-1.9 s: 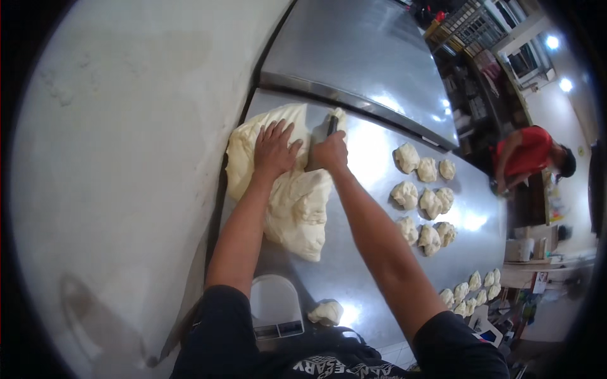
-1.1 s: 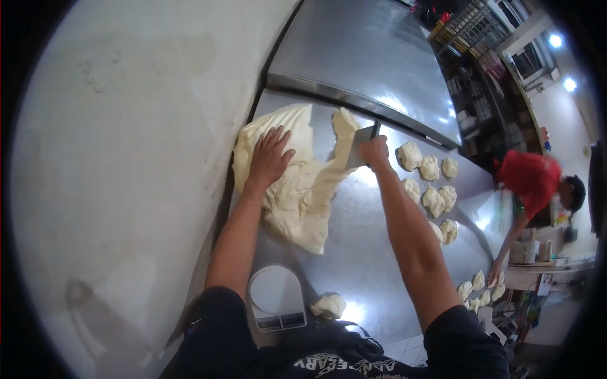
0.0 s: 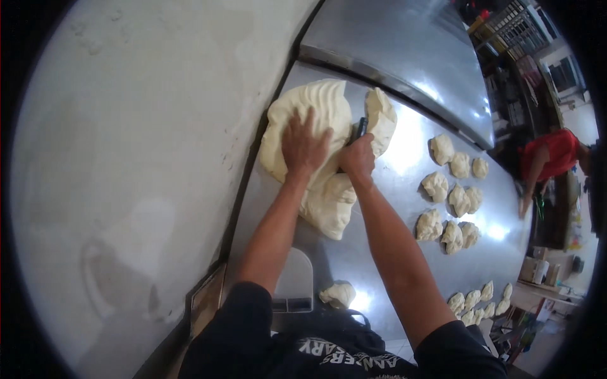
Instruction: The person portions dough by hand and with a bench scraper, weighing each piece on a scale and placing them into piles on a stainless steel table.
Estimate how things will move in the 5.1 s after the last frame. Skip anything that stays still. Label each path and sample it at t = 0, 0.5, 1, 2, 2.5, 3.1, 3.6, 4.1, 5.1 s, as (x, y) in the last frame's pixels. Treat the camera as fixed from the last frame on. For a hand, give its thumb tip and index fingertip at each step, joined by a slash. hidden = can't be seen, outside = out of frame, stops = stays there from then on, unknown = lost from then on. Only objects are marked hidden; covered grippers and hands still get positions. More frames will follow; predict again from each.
metal bench scraper with black handle: (357, 135) (385, 159) (351, 166) (371, 150) (384, 167) (339, 183) (365, 199) (412, 139) (521, 231)
long strip of dough: (379, 135) (371, 158) (376, 155) (374, 137) (381, 148) (380, 169) (379, 170) (381, 164) (444, 223)
left hand: (329, 131)/(309, 107) (335, 150)/(313, 121) (327, 152)/(312, 126) (312, 163)/(301, 139) (317, 161)/(306, 137) (317, 163)/(306, 139) (311, 166)/(302, 142) (371, 237)/(353, 206) (395, 280)/(399, 254)
right hand: (348, 145)/(363, 141) (383, 159)/(400, 158) (337, 174)/(357, 172) (363, 160)/(380, 156) (383, 172)/(400, 169) (327, 199)/(345, 191) (358, 211)/(374, 203) (415, 135)/(419, 134) (510, 221)/(500, 217)

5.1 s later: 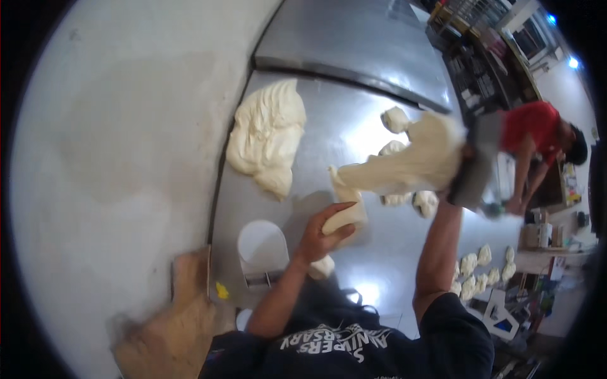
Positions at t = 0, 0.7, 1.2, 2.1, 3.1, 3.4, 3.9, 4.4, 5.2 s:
metal bench scraper with black handle: (477, 161) (431, 260) (377, 156) (326, 93) (390, 247) (382, 265) (342, 288) (321, 277) (339, 280)
long strip of dough: (394, 172) (375, 298) (381, 295) (384, 297) (384, 297) (386, 301) (391, 295) stops
lump of dough: (322, 266) (322, 266) (322, 266) (322, 267) (305, 281) (312, 295) (310, 287) (308, 285) (259, 239)
left hand: (353, 230)/(353, 206) (326, 303)/(324, 286) (330, 301)/(322, 285) (335, 281)/(334, 266) (306, 288)/(299, 271) (312, 301)/(311, 282) (310, 300)/(312, 279) (311, 298)/(312, 281) (279, 267)/(272, 248)
right hand: (462, 155)/(448, 153) (437, 255)/(432, 258) (375, 156)/(386, 152) (320, 91)/(335, 87) (389, 247)/(390, 244) (382, 267)/(383, 261) (341, 294)/(350, 281) (320, 290)/(331, 282) (338, 283)/(338, 273)

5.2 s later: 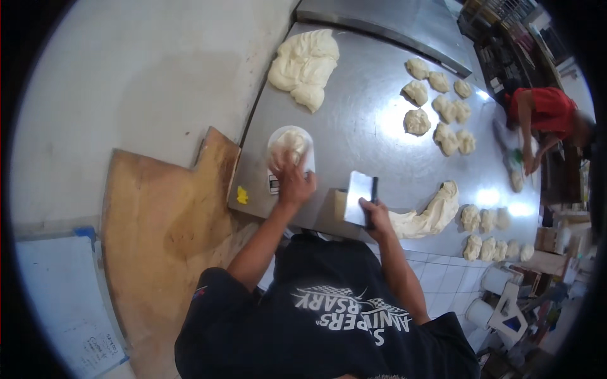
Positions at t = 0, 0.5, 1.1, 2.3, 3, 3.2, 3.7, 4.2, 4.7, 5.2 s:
metal bench scraper with black handle: (361, 199) (359, 208) (346, 192) (328, 140) (380, 180) (372, 194) (369, 193) (380, 189) (408, 189) (407, 209)
long strip of dough: (415, 224) (417, 222) (418, 224) (418, 224) (417, 224) (419, 223) (416, 225) (416, 225) (416, 225) (428, 220)
lump of dough: (289, 147) (287, 145) (292, 144) (288, 146) (288, 146) (288, 146) (293, 148) (292, 107) (404, 29) (391, 60)
left hand: (305, 172)/(301, 148) (338, 218)/(334, 208) (303, 159)/(296, 141) (325, 169)/(329, 162) (349, 207)/(345, 195) (344, 212)/(340, 198) (301, 166)/(302, 136) (300, 103)/(297, 93) (421, 39)/(408, 11) (354, 220)/(356, 189)
right hand: (360, 199)/(361, 193) (359, 214)/(369, 201) (346, 197)/(356, 187) (309, 147)/(324, 143) (377, 183)/(383, 178) (368, 196)/(375, 192) (367, 194)/(376, 192) (379, 189)/(386, 189) (407, 187)/(412, 190) (406, 208)/(411, 206)

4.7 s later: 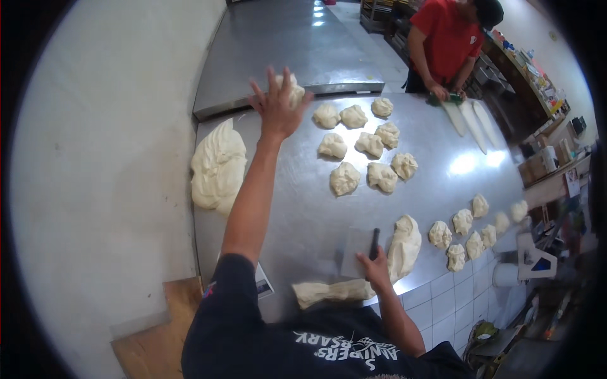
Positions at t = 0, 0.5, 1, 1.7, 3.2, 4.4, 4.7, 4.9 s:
metal bench scraper with black handle: (360, 251) (368, 268) (357, 281) (321, 283) (328, 283) (357, 280) stops
long strip of dough: (395, 267) (397, 263) (392, 267) (402, 252) stops
lump of dough: (292, 92) (299, 124) stops
lump of dough: hidden hidden (323, 288) (275, 281) (233, 258) (233, 258) (239, 251) (232, 246)
left hand: (310, 99)/(284, 74) (323, 297)/(313, 270) (325, 303)/(312, 279) (279, 282)/(267, 267) (305, 286)/(299, 279) (330, 286)/(324, 274) (253, 255)/(229, 242) (232, 243)/(224, 237)
right hand: (358, 252)/(366, 249) (366, 269)/(373, 262) (354, 288)/(366, 277) (322, 281)/(325, 278) (331, 288)/(340, 277) (354, 283)/(360, 274) stops

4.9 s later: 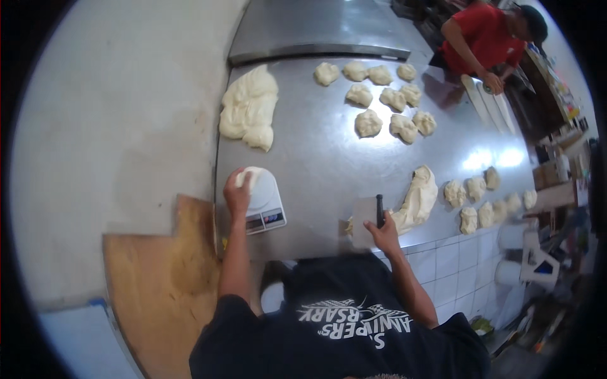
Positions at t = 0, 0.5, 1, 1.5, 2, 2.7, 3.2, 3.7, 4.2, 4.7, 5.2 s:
metal bench scraper with black handle: (368, 219) (381, 209) (401, 215) (401, 221) (374, 215) (380, 217) (383, 216) (404, 215) (387, 218) (382, 217) (412, 208)
lump of dough: (249, 179) (264, 102) (326, 94) stops
lump of dough: hidden hidden hidden (377, 228) (364, 222) (251, 185) (249, 182) (248, 187) stops
left hand: (249, 174)/(242, 169) (257, 102)/(255, 83) (354, 138)/(342, 127) (372, 246)/(377, 215) (368, 236)/(367, 212) (251, 186)/(249, 176) (271, 189)/(262, 173) (381, 224)/(385, 211) (373, 223)/(371, 219) (287, 187)/(287, 181) (361, 228)/(358, 213)
right hand: (366, 221)/(373, 217) (380, 210)/(388, 207) (399, 215)/(406, 215) (402, 226)/(411, 220) (374, 220)/(385, 213) (381, 214)/(382, 213) (383, 212)/(383, 212) (404, 216)/(404, 212) (385, 225)/(397, 219) (380, 221)/(388, 215) (413, 200)/(411, 198)

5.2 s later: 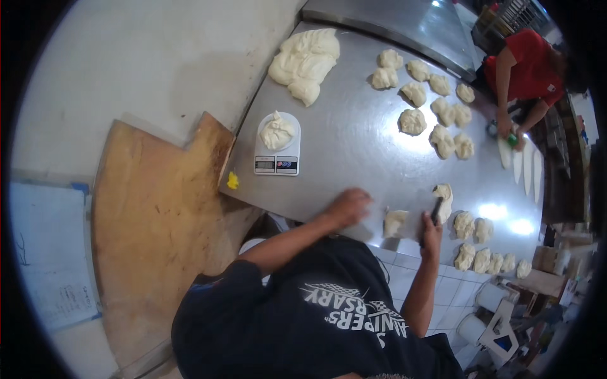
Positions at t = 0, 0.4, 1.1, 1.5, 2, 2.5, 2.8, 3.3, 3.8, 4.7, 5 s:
metal bench scraper with black handle: (422, 220) (450, 208) (475, 232) (428, 234) (429, 218) (431, 221) (433, 221) (404, 220) (366, 197) (361, 196) (380, 202)
long strip of dough: (438, 205) (420, 219) (430, 224) (378, 206) (372, 209) (372, 209) (372, 209) (378, 208) (401, 215) (401, 215) (395, 213)
lump of dough: (277, 132) (277, 132) (277, 132) (277, 132) (282, 130) (287, 95) (389, 79) (383, 113) stops
lump of dough: hidden hidden hidden hidden hidden hidden hidden hidden (346, 200) (288, 126) (279, 129)
left hand: (367, 216)/(371, 201) (393, 241)/(409, 211) (371, 218)/(382, 208) (319, 207)/(332, 178) (289, 139)/(283, 119) (283, 82)/(286, 76) (395, 89)/(393, 71) (360, 217)/(365, 189) (341, 218)/(354, 191) (298, 134)/(287, 109) (357, 213)/(350, 196)
right hand: (426, 212)/(425, 210) (452, 198)/(448, 198) (486, 227)/(480, 219) (431, 230)/(425, 229) (434, 216)/(430, 214) (436, 220)/(434, 218) (437, 220)/(436, 218) (401, 219)/(407, 217) (361, 207)/(374, 205) (360, 193)/(362, 192) (379, 197)/(372, 197)

